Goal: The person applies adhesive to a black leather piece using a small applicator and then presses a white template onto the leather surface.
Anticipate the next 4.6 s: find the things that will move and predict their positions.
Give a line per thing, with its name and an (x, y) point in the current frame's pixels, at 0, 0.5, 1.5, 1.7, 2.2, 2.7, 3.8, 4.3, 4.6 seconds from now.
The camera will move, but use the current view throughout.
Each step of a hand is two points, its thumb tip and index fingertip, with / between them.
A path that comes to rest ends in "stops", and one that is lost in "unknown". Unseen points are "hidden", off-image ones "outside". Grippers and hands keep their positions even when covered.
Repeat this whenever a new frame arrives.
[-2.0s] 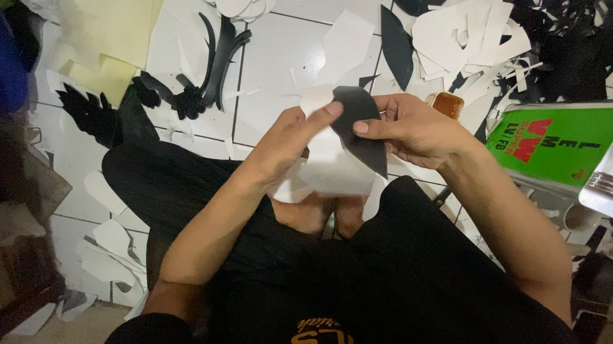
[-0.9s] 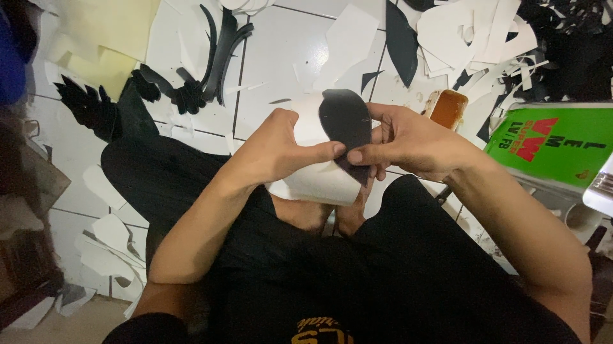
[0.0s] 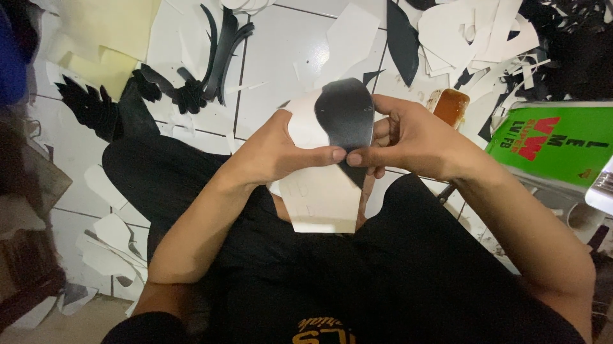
white shoe template piece: (320, 174) (306, 118) (358, 114) (364, 107) (353, 117) (344, 114) (319, 140) (321, 35) outside
black wavy leather piece: (347, 122) (348, 113) (361, 155) (375, 154) (355, 165) (370, 146) (347, 100) (352, 1) outside
left hand: (349, 143)/(340, 131) (331, 133)/(321, 136) (346, 162)/(332, 152) (358, 166)/(342, 149) (364, 156)/(354, 146) (351, 146)/(343, 145) (336, 119)/(324, 125) (350, 25)/outside outside
right hand: (351, 165)/(344, 125) (344, 162)/(345, 138) (363, 134)/(379, 109) (360, 147)/(376, 124) (374, 137)/(386, 125) (353, 135)/(362, 118) (350, 150)/(361, 147) (370, 135)/(362, 139) (373, 130)/(368, 133)

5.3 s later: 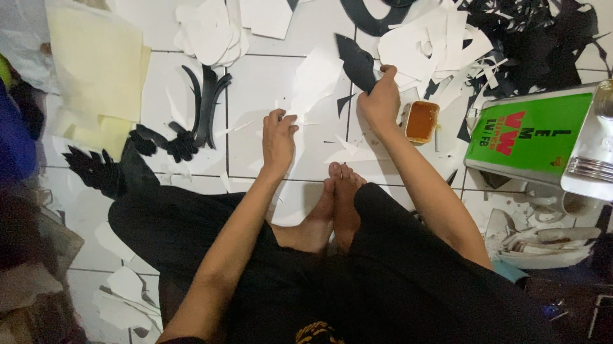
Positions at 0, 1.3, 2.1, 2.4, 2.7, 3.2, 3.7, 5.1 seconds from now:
white shoe template piece: (311, 96) (304, 101) (291, 118) (280, 148) (263, 165) (251, 181) (257, 185) (244, 191)
black wavy leather piece: (357, 65) (395, 112) (369, 154) (358, 167) (348, 180) (332, 199) (329, 195) (327, 196)
left hand: (294, 124)/(295, 120) (294, 125)/(286, 114) (277, 133)/(289, 109) (277, 137)/(294, 119) (285, 152)/(301, 144) (292, 155)/(285, 171) (294, 163)/(299, 176) (297, 166)/(265, 179)
right hand: (368, 95)/(385, 70) (408, 142)/(391, 133) (346, 177)/(345, 171) (360, 170)/(351, 169) (345, 173)/(346, 165) (334, 194)/(356, 193) (335, 188)/(349, 181) (332, 189)/(340, 182)

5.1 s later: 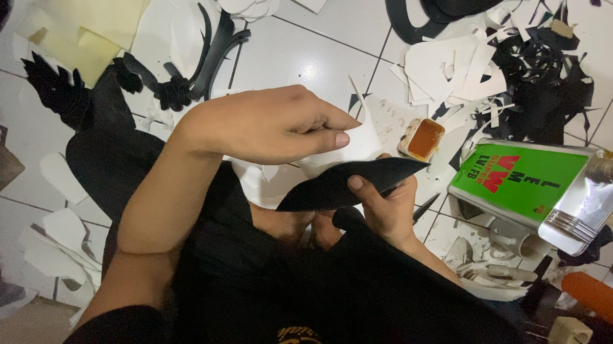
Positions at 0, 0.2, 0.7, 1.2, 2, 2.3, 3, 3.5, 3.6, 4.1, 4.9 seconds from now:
white shoe template piece: (345, 150) (347, 150) (342, 149) (336, 151) (339, 149) (358, 132) (358, 129) (348, 130) (341, 128) (324, 125) (324, 155)
black wavy leather piece: (347, 183) (348, 183) (346, 184) (343, 185) (350, 184) (341, 179) (348, 180) (352, 181) (358, 178) (359, 160) (367, 146)
left hand: (346, 143)/(307, 148) (345, 143)/(308, 152) (334, 170)/(355, 122) (311, 181)/(347, 131) (341, 187)/(298, 154) (329, 175)/(315, 155) (344, 174)/(351, 148) (346, 183)/(351, 142) (344, 179)/(346, 142) (347, 139)/(315, 151) (352, 129)/(340, 142)
right hand: (355, 178)/(363, 174) (354, 177)/(366, 174) (352, 178)/(365, 173) (351, 180)/(361, 174) (340, 180)/(358, 187) (349, 182)/(358, 175) (361, 179)/(368, 171) (368, 172)/(378, 175) (372, 172)/(380, 172) (401, 104)/(378, 102) (360, 137)/(355, 134)

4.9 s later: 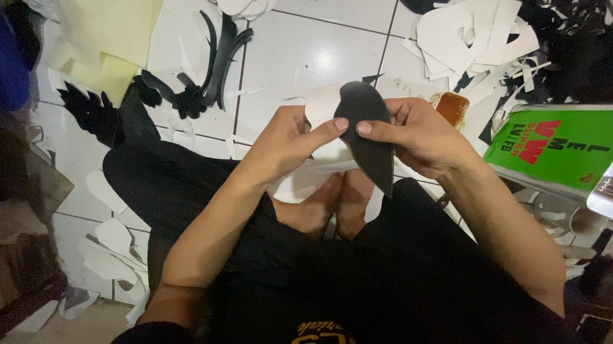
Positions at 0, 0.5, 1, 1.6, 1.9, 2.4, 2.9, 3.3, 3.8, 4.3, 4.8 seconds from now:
white shoe template piece: (324, 148) (329, 148) (325, 135) (330, 168) (316, 135) (318, 169) (312, 172) (304, 147) (326, 119) (360, 111) (350, 114)
black wavy leather piece: (367, 134) (370, 131) (368, 134) (366, 125) (356, 127) (355, 126) (343, 123) (339, 111) (362, 134) (366, 153) (364, 157)
left hand: (346, 119)/(338, 133) (332, 113)/(338, 140) (344, 134)/(343, 139) (352, 143)/(346, 150) (342, 137)/(338, 141) (343, 128)/(339, 142) (344, 143)/(337, 131) (331, 124)/(325, 124) (336, 146)/(337, 139) (343, 154)/(325, 156) (345, 162)/(338, 155)
right hand: (359, 125)/(355, 123) (359, 138)/(357, 123) (360, 139)/(353, 133) (360, 138)/(358, 123) (355, 149)/(353, 137) (354, 156)/(354, 140) (349, 166)/(345, 144) (349, 154)/(357, 151) (342, 175)/(342, 148) (374, 130)/(388, 120) (377, 129)/(388, 127)

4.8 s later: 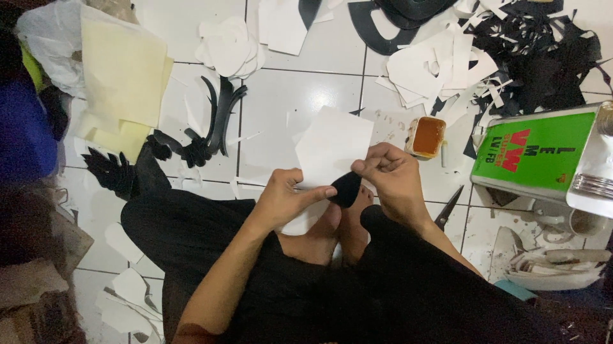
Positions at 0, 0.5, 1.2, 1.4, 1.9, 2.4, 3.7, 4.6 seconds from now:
white shoe template piece: (329, 153) (340, 148) (321, 182) (321, 173) (332, 146) outside outside outside
black wavy leather piece: (346, 188) (356, 183) (344, 146) (342, 137) (361, 103) outside outside outside
stack of black U-shaped leather pieces: (414, 11) (414, 11) (414, 11) (414, 11) (414, 11) (414, 11) (414, 11) outside
left hand: (329, 195)/(323, 190) (329, 189)/(323, 188) (328, 158)/(320, 162) (327, 154)/(319, 157) (325, 131)/(302, 106) (295, 7)/outside (301, 4)/outside (401, 4)/outside
right hand: (354, 163)/(364, 160) (354, 139)/(359, 130) (337, 175)/(343, 174) (342, 177)/(349, 179) (377, 175)/(349, 183) (373, 188)/(362, 189) (367, 203)/(359, 201) (369, 200)/(362, 195)

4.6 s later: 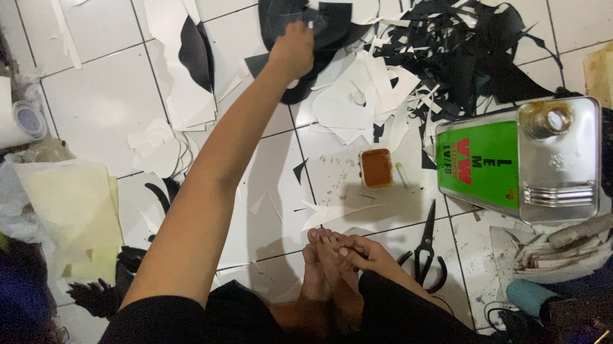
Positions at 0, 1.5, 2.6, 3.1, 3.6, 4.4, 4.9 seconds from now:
stack of black U-shaped leather pieces: (306, 31) (309, 40) (306, 48) (305, 43) (284, 40) (265, 21) (285, 44)
left hand: (307, 50)/(308, 36) (263, 59)/(279, 51) unknown
right hand: (342, 254)/(335, 248) (348, 253)/(343, 252) (344, 253)/(341, 254) (345, 251)/(341, 249) (340, 253)/(339, 254) (337, 250)/(338, 252) (333, 243)/(332, 244)

